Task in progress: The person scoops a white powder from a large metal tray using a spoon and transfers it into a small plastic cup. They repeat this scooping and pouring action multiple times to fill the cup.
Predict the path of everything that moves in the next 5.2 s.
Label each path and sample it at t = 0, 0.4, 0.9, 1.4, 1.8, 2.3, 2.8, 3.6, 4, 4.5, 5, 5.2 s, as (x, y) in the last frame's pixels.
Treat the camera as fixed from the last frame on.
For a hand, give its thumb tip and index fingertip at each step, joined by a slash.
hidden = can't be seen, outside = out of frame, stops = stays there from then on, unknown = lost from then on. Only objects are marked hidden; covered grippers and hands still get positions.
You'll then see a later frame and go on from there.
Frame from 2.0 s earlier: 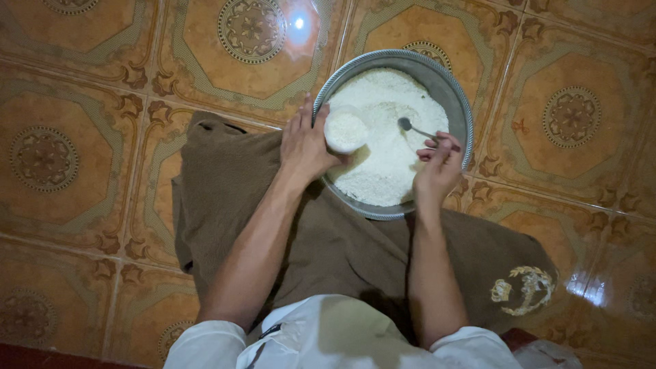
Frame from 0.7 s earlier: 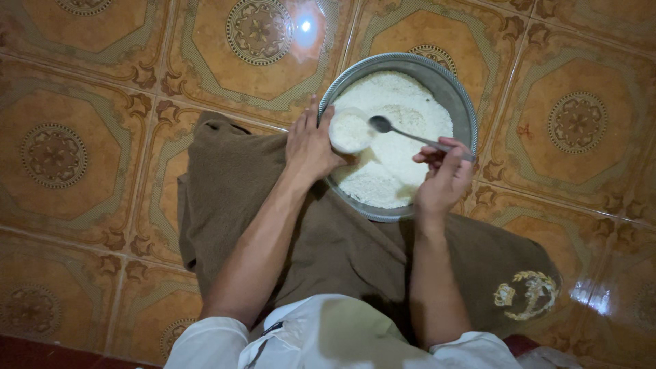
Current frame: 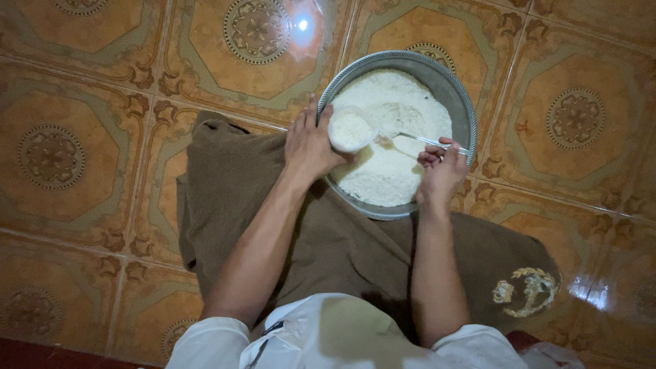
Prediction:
metal spoon: (422, 140) (427, 135) (429, 134) (412, 138) (425, 132) (402, 133) (422, 137) (421, 132) (407, 136) (416, 141) (422, 137) (418, 133)
right hand: (457, 147)/(441, 142) (472, 147)/(455, 140) (470, 147)/(450, 139) (447, 144)/(430, 140) (464, 146)/(448, 140) (437, 149)/(421, 140) (446, 139)/(433, 137) (463, 141)/(443, 134) (442, 150)/(425, 140) (437, 142)/(424, 140) (461, 147)/(444, 141) (460, 142)/(441, 136)

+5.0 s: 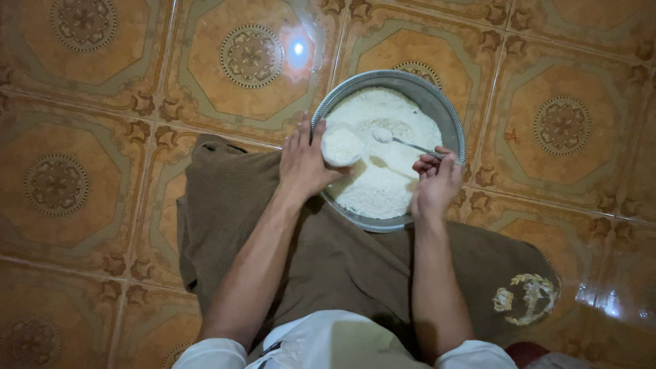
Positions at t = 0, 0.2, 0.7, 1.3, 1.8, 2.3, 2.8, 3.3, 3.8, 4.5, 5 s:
metal spoon: (415, 148) (410, 144) (422, 143) (412, 149) (400, 145) (420, 147) (411, 150) (404, 144) (419, 142) (416, 147) (391, 150)
left hand: (352, 176)/(320, 120) (351, 176)/(319, 119) (350, 176)/(319, 119) (351, 175)/(318, 119) (350, 174)/(317, 123) (352, 174)/(319, 122) (349, 176)/(319, 122) (347, 178)/(319, 121) (347, 177)/(320, 119) (355, 169)/(329, 121) (327, 133)/(323, 133)
right hand: (454, 156)/(437, 151) (452, 151)/(433, 146) (453, 154)/(437, 147) (446, 155)/(429, 152) (437, 154)/(419, 149) (445, 152)/(431, 149) (445, 154)/(430, 150) (441, 153)/(422, 147) (450, 154)/(436, 145) (452, 154)/(434, 149) (425, 152)/(408, 149)

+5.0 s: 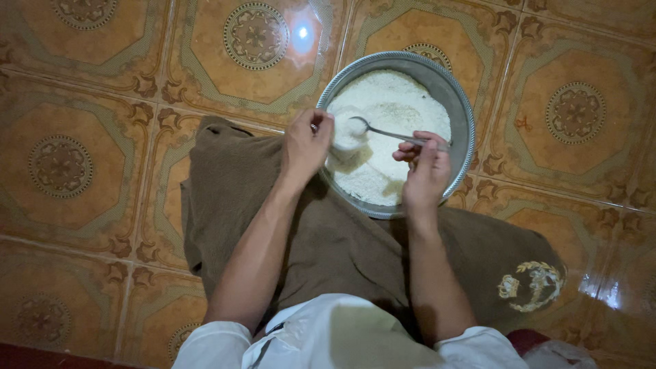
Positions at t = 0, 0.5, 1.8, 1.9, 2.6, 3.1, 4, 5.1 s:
metal spoon: (397, 136) (377, 143) (359, 149) (362, 148) (373, 139) (384, 141) (418, 133) (425, 135)
left hand: (331, 118)/(327, 118) (327, 114)/(325, 118) (347, 112)/(339, 108) (348, 110)/(343, 109) (343, 99)/(342, 96) (349, 108)/(345, 106) (323, 109)/(320, 109) (330, 120)/(326, 127)
right hand: (432, 138)/(414, 135) (403, 150)/(388, 145) (384, 151)/(377, 152) (389, 151)/(380, 150) (387, 143)/(382, 142) (405, 151)/(395, 148) (439, 130)/(464, 124) (377, 133)/(370, 131)

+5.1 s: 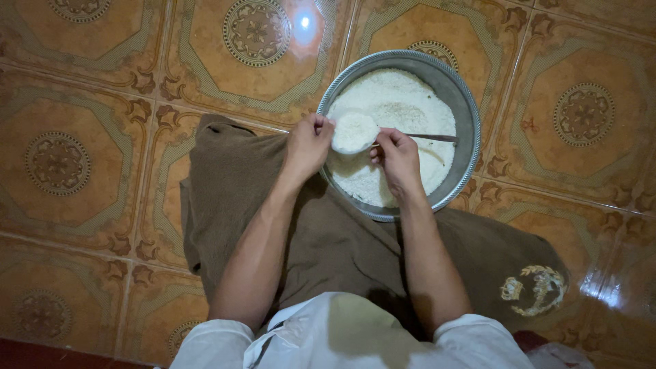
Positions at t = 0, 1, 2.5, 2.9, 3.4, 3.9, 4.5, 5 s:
small clear plastic cup-like bag: (354, 133) (351, 132) (356, 132) (355, 131) (351, 130) (354, 131) (352, 125) (350, 120)
left hand: (332, 120)/(328, 128) (324, 112)/(322, 116) (341, 106)/(339, 92) (333, 105)/(331, 93) (337, 125)/(326, 114) (346, 110)/(337, 101) (336, 101)/(339, 103) (330, 104)/(322, 92)
right hand: (379, 134)/(372, 132) (385, 127)/(382, 129) (378, 144)/(386, 118) (386, 142)/(387, 120) (365, 139)/(381, 116) (376, 112)/(374, 118) (383, 108)/(373, 111) (379, 126)/(387, 111)

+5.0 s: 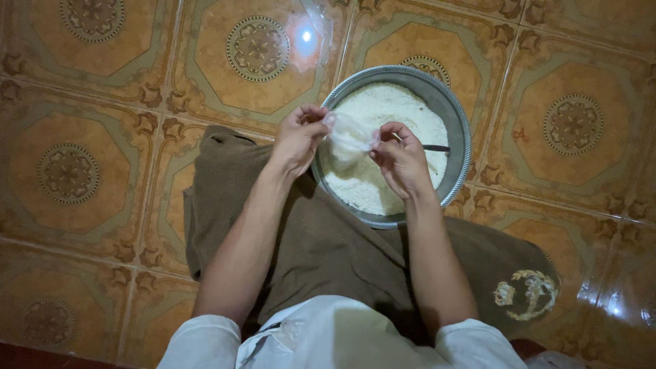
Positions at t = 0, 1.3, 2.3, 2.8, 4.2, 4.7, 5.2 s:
metal spoon: (428, 148) (428, 148) (428, 148) (428, 148) (428, 148) (417, 144) (417, 141)
left hand: (329, 122)/(321, 110) (342, 153)/(347, 149) (361, 136)/(357, 121) (358, 118)/(354, 115) (342, 135)/(354, 124) (351, 144)/(354, 121) (346, 177)/(325, 103)
right hand: (377, 143)/(384, 129) (376, 149)/(386, 126) (375, 130)/(378, 127) (362, 139)/(381, 128) (377, 146)/(376, 131) (428, 143)/(447, 134) (433, 137)/(424, 136)

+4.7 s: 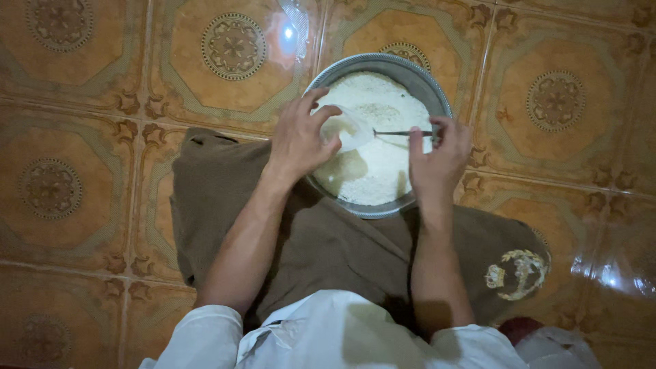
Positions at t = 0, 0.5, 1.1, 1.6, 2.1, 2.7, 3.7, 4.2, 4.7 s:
metal spoon: (402, 133) (403, 130) (438, 135) (429, 130) (394, 128) (431, 137) (422, 124) (370, 129) (346, 136)
small clear plastic cup-like bag: (346, 130) (342, 129) (338, 132) (338, 133) (336, 132) (338, 132) (332, 133) (326, 130) (327, 129)
left hand: (336, 138)/(337, 114) (335, 172)/(308, 98) (327, 170)/(322, 108) (326, 168)/(323, 110) (328, 168)/(319, 110) (335, 166)/(320, 104) (336, 154)/(330, 115) (339, 151)/(321, 114) (332, 150)/(319, 110)
right hand: (414, 132)/(432, 121) (419, 125)/(411, 125) (465, 127)/(449, 133) (472, 132)/(453, 131) (437, 123)/(415, 124) (462, 132)/(444, 135) (477, 122)/(455, 122) (403, 124)/(386, 126) (371, 129)/(361, 132)

